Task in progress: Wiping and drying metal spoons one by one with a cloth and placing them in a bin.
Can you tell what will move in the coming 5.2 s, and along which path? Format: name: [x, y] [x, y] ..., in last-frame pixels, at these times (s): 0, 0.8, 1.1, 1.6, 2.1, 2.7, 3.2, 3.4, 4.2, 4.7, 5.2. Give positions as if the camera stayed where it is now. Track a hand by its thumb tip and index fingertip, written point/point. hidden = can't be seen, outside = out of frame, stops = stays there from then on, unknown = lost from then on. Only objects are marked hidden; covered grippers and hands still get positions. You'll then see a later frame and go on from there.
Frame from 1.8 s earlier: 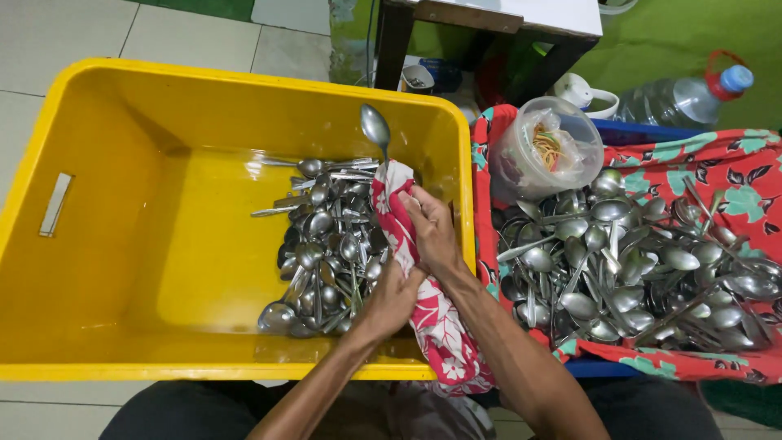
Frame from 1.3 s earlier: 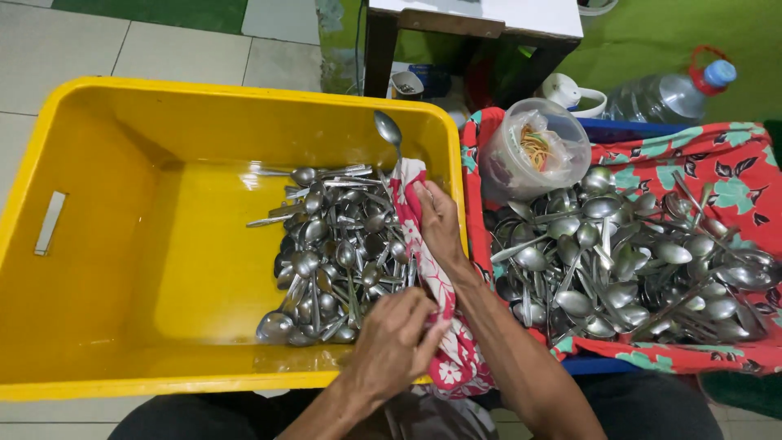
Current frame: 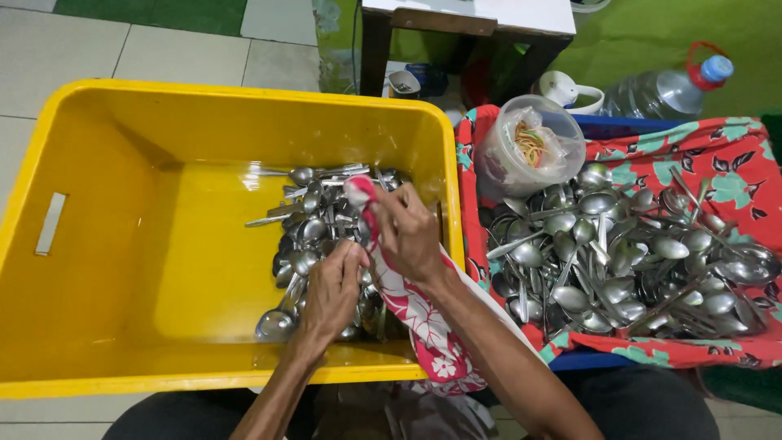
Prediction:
red and white floral cloth: [422, 306] [433, 313] [414, 294] [417, 315] [440, 312] [404, 325] [427, 315] [424, 309] [417, 316] [411, 301] [415, 303]
metal spoon: [362, 232] [356, 234] [366, 224] [344, 234] [322, 232] [294, 240] [319, 212] [334, 218] hidden hidden hidden
left hand: [354, 253]/[367, 270] [352, 255]/[363, 261] [356, 249]/[372, 254] [331, 205]/[355, 199] [295, 194]/[325, 182] [246, 191]/[286, 191] [312, 222]/[340, 226] [320, 238]/[344, 241] [400, 156]/[405, 146] [334, 281]/[329, 284] [340, 287]/[328, 287]
right hand: [377, 209]/[370, 192] [366, 222]/[371, 222] [370, 193]/[365, 185] [333, 246]/[354, 268] [333, 262]/[317, 244] [330, 274]/[338, 289] [360, 219]/[354, 210] [374, 196]/[369, 180] [373, 203]/[379, 199] [372, 190]/[378, 186] [373, 188]/[380, 186]

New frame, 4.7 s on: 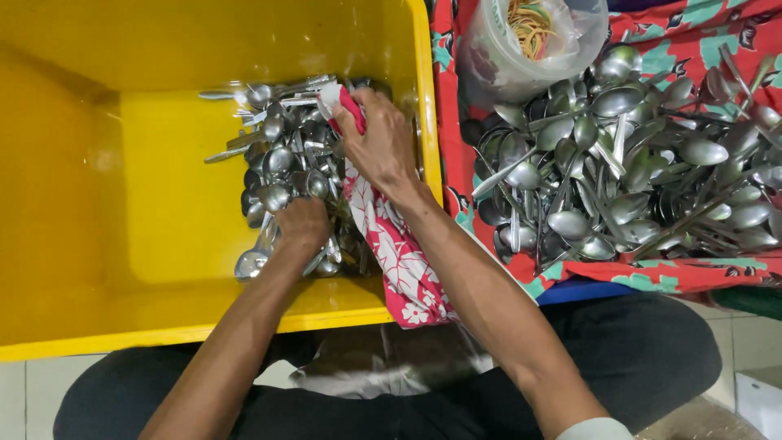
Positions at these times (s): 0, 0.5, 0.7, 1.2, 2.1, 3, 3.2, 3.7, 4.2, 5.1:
red and white floral cloth: [393, 244] [396, 248] [397, 250] [389, 245] [396, 262] [395, 268] [400, 272] [386, 242] [413, 273] [367, 232]
metal spoon: hidden hidden hidden [250, 157] [303, 178] [300, 177] [299, 185] [321, 165] [298, 181] [291, 115]
left hand: [319, 219]/[314, 222] [326, 226]/[314, 225] [295, 209]/[285, 205] [227, 185]/[252, 193] [285, 203]/[303, 218] [281, 201]/[302, 214] [286, 206]/[302, 214] [292, 210]/[314, 215] [284, 196]/[310, 207] [277, 190]/[311, 197]
right hand: [337, 114]/[347, 107] [336, 112]/[347, 109] [337, 113]/[347, 106] [339, 111]/[337, 99] [313, 154]/[315, 154] [315, 144]/[301, 131] [311, 171]/[298, 157] [338, 118]/[337, 105] [308, 172]/[288, 157] [334, 113]/[327, 105]

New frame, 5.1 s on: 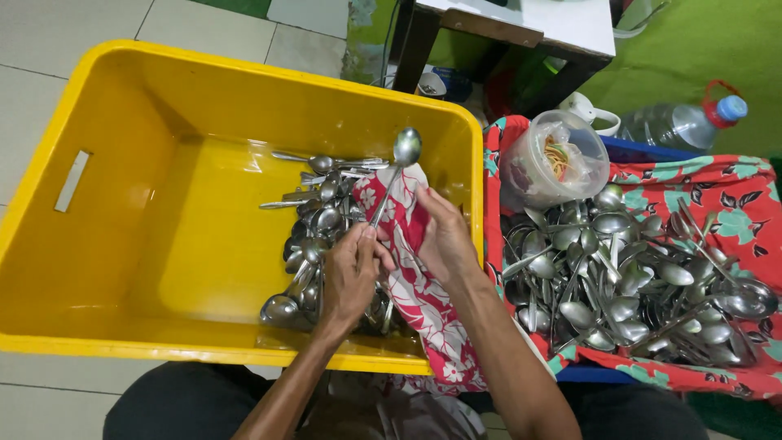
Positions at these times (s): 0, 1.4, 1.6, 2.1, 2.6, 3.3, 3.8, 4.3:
red and white floral cloth: [418, 281] [436, 332] [434, 327] [419, 321] [403, 301] [403, 307] [414, 309] [411, 304]
metal spoon: [392, 181] [417, 217] [427, 206] [384, 250] [389, 237] [397, 219] [409, 234] [434, 240]
left hand: [367, 232]/[388, 243] [406, 250]/[414, 279] [399, 249]/[404, 258] [375, 229]/[386, 224] [350, 215]/[355, 205] [401, 227]/[404, 229] [381, 237]/[376, 220] [360, 220]/[355, 208]
right hand: [416, 186]/[404, 179] [428, 183]/[422, 194] [446, 155]/[440, 169] [385, 264]/[385, 257] [443, 305]/[436, 308] [399, 268]/[409, 239] [422, 250]/[421, 220] [447, 271]/[439, 261]

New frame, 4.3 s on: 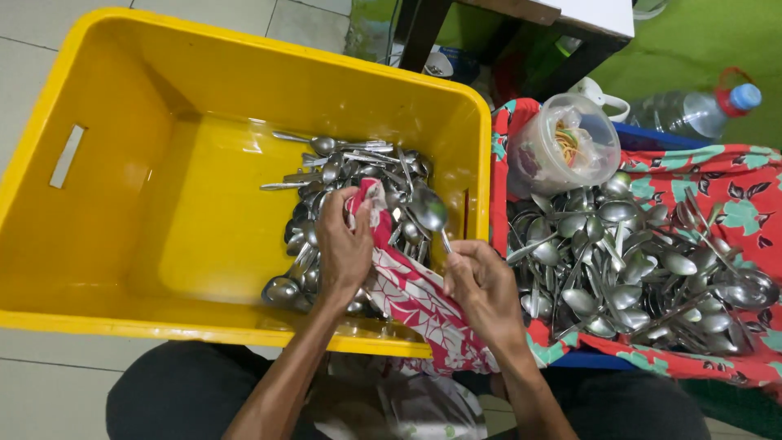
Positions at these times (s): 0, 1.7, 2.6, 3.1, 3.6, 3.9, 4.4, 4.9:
red and white floral cloth: [413, 291] [453, 312] [594, 370] [574, 367] [664, 322] [716, 296] [456, 279] [463, 270]
metal spoon: [439, 227] [364, 133] hidden hidden hidden hidden hidden hidden
left hand: [363, 205]/[358, 192] [352, 93]/[363, 90] unknown
right hand: [451, 259]/[444, 249] [366, 265]/[364, 253] outside/[726, 311] [755, 390]/[609, 286] unknown

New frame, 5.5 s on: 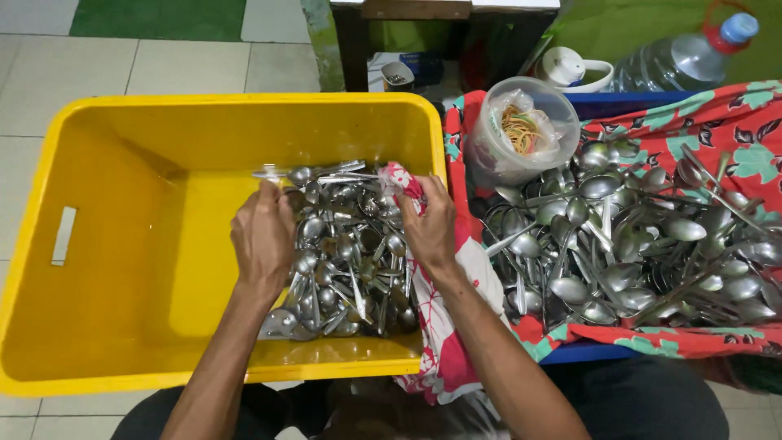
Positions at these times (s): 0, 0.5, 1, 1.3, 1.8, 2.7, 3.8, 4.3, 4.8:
red and white floral cloth: [442, 306] [431, 303] [432, 315] [423, 329] [418, 329] [417, 312] [424, 324] [435, 320] [434, 316]
metal spoon: hidden [291, 226] [306, 236] [294, 248] [286, 250] [372, 156] [275, 212] [343, 244] [347, 242]
left hand: [283, 201]/[284, 198] [275, 222]/[281, 223] [281, 225]/[285, 223] [263, 217]/[262, 218] [242, 209]/[245, 208] [396, 292]/[388, 280] [285, 236]/[306, 229] [331, 259]/[348, 278] [333, 263]/[351, 278]
right hand: [401, 193]/[403, 180] [336, 239]/[317, 217] [332, 253]/[331, 237] [319, 280]/[324, 279] [324, 289]/[327, 293] [366, 212]/[363, 201] [366, 223]/[361, 231] [352, 219]/[354, 222] [353, 223]/[355, 227]

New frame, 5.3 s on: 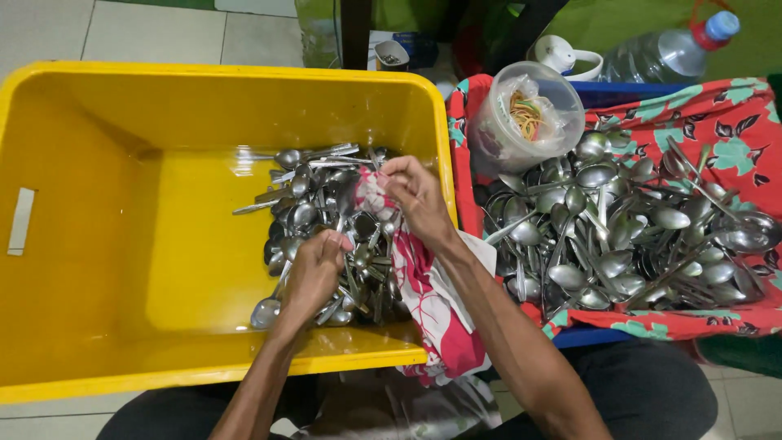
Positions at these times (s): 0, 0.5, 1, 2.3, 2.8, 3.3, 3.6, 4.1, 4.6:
red and white floral cloth: [434, 287] [442, 289] [436, 296] [442, 294] [435, 289] [443, 302] [419, 284] [426, 291] [428, 309]
metal spoon: [343, 214] [343, 219] [333, 212] [342, 199] [356, 211] [340, 178] [323, 177] [360, 186] [285, 224]
left hand: [327, 239]/[349, 252] [330, 240]/[348, 255] [322, 239]/[340, 241] [329, 237]/[347, 237] [344, 244]/[360, 240] [322, 243]/[336, 241] [328, 236]/[343, 235] [370, 257]/[379, 268] [285, 197]/[313, 195]
right hand: [381, 179]/[381, 171] [361, 208]/[358, 210] [389, 180]/[379, 160] [346, 213]/[333, 208] [374, 181]/[375, 158] [345, 235]/[328, 221] [390, 182]/[384, 177] [361, 199]/[355, 194] [326, 253]/[330, 267]

